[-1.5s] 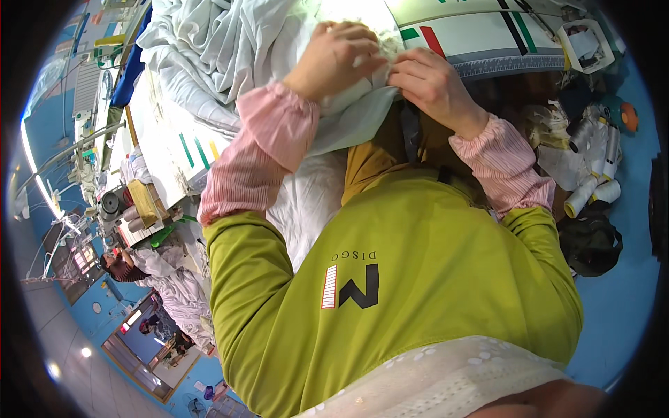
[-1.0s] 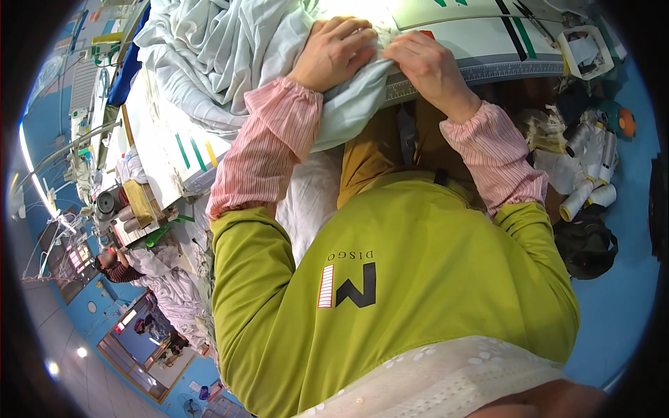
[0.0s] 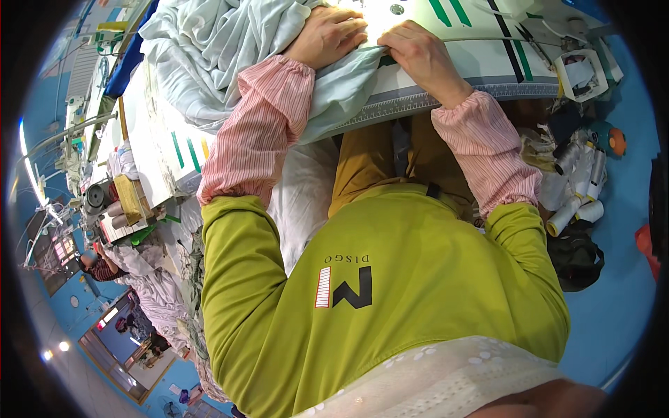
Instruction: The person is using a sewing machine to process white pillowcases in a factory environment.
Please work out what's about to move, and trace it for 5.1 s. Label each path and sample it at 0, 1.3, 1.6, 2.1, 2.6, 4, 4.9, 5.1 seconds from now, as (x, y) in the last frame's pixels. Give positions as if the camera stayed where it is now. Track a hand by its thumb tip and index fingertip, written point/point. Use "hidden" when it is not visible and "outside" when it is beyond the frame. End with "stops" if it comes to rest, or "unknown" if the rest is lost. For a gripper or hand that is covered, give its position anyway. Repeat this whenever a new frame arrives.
crumpled pale blue-white pillowcase: (230, 57) (209, 59) (207, 55) (207, 53) (204, 53) (203, 51) outside (223, 40)
left hand: (363, 38)/(365, 27) (344, 36)/(350, 27) (339, 26)/(336, 24) (353, 34)/(366, 26) (349, 23)/(358, 16) (345, 16)/(353, 9) outside (203, 64)/(198, 62)
right hand: (392, 48)/(382, 38) (393, 30)/(392, 20) (386, 33)/(380, 19) (386, 34)/(381, 24) (386, 31)/(383, 17) (405, 6)/outside (425, 7)/(423, 1) (427, 1)/(427, 1)

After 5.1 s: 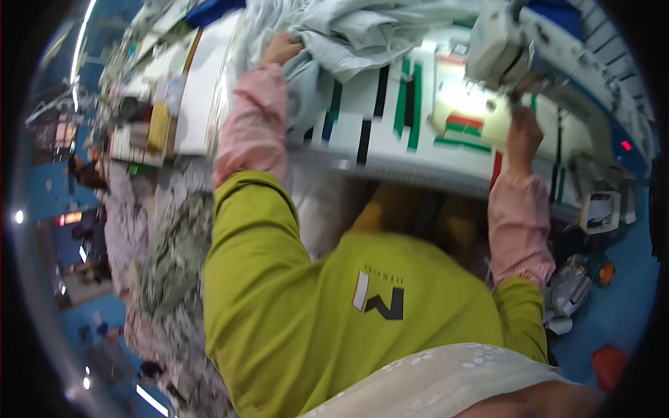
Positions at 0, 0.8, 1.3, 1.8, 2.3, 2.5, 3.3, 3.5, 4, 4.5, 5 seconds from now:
crumpled pale blue-white pillowcase: (319, 37) (219, 299) stops
pale white pillowcase with brown print: hidden (276, 186) (272, 183) (278, 195) (291, 194) (293, 193) (289, 198) (272, 214) (267, 219) (267, 224) (267, 228)
left hand: (299, 50)/(294, 45) (297, 263)/(294, 261) (314, 154)/(310, 149) (322, 190)/(320, 190) (324, 200)/(321, 195) (329, 190)/(324, 175) (343, 189)/(343, 183) (327, 202)/(328, 200) (326, 213)/(328, 212) (325, 218)/(326, 215) (323, 219)/(327, 217)
right hand: (513, 107)/(513, 106) (513, 107)/(512, 104) (496, 145)/(498, 138) (501, 144)/(504, 137) (345, 216)/(338, 205) (338, 224)/(328, 213) (349, 210)/(352, 182) (329, 207)/(327, 180) (331, 207)/(330, 204) (327, 213)/(329, 205) (326, 221)/(326, 215)

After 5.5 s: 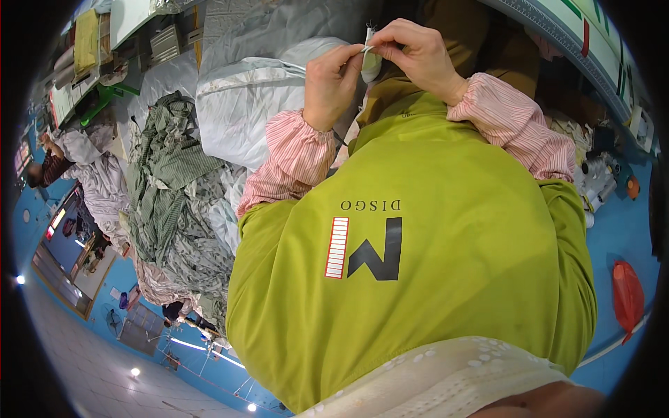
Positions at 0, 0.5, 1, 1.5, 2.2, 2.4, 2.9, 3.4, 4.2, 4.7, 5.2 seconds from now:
pale white pillowcase with brown print: (274, 71) (275, 70) (267, 71) (301, 64) (311, 62) (315, 67) (302, 68) (291, 63) (284, 59) (284, 57) (335, 55)
left hand: (361, 57)/(362, 48) (350, 49)/(352, 44) (329, 34)/(336, 28) (318, 29)/(323, 28) (324, 23)/(324, 17) (328, 40)/(325, 38) (355, 78)/(347, 72) (340, 43)/(327, 39) (374, 31)/(379, 26) (375, 36)/(382, 31) (347, 0)/outside
right hand: (376, 49)/(372, 40) (380, 62)/(376, 56) (384, 65)/(382, 59) (383, 67)/(381, 60) (384, 91)/(378, 86) (384, 103)/(377, 99) (386, 104)/(379, 100) (386, 102)/(380, 98) (399, 24)/(395, 17) (395, 34)/(389, 27) (402, 54)/(405, 47)

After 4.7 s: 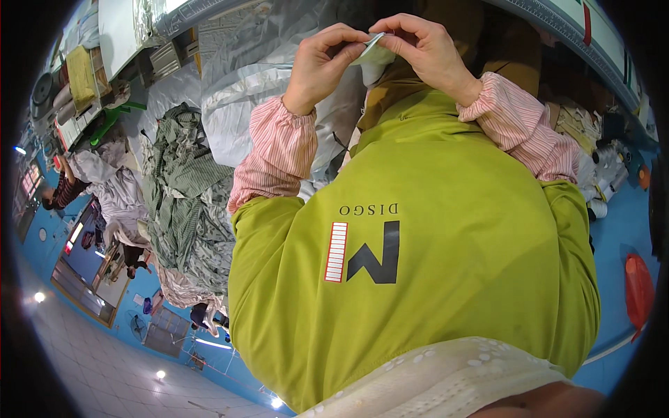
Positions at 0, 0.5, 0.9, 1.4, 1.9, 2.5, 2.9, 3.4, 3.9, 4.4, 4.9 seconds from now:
pale white pillowcase with brown print: (274, 78) (328, 64) (331, 72) (283, 71) (289, 106) (274, 103) (266, 101) (272, 99) (276, 97) (359, 85) (424, 86)
left hand: (362, 46)/(368, 39) (336, 3)/outside (357, 19)/(354, 13) (360, 48)/(359, 42) (365, 114)/(374, 106) (341, 90)/(337, 88) (361, 67)/(362, 58) (363, 64)/(365, 56) (375, 74)/(374, 66) (269, 127)/(267, 118) (258, 130)/(249, 125)
right hand: (382, 40)/(375, 33) (391, 61)/(393, 55) (392, 77)/(391, 71) (397, 56)/(395, 52) (389, 92)/(387, 93) (377, 91)/(376, 89) (390, 66)/(389, 62) (378, 61)/(384, 57) (384, 66)/(374, 56) (558, 43)/(557, 25) unknown

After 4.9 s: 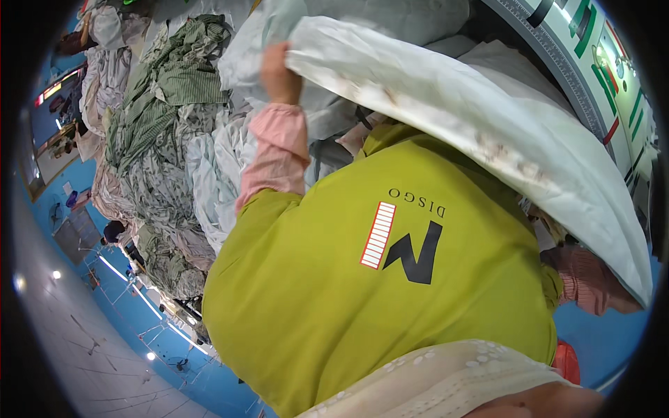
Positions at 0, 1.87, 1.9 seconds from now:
pale white pillowcase with brown print: (460, 110) (454, 90) (454, 90)
left hand: (296, 59)/(293, 48) (305, 33)/(303, 32) (305, 35)/(304, 33)

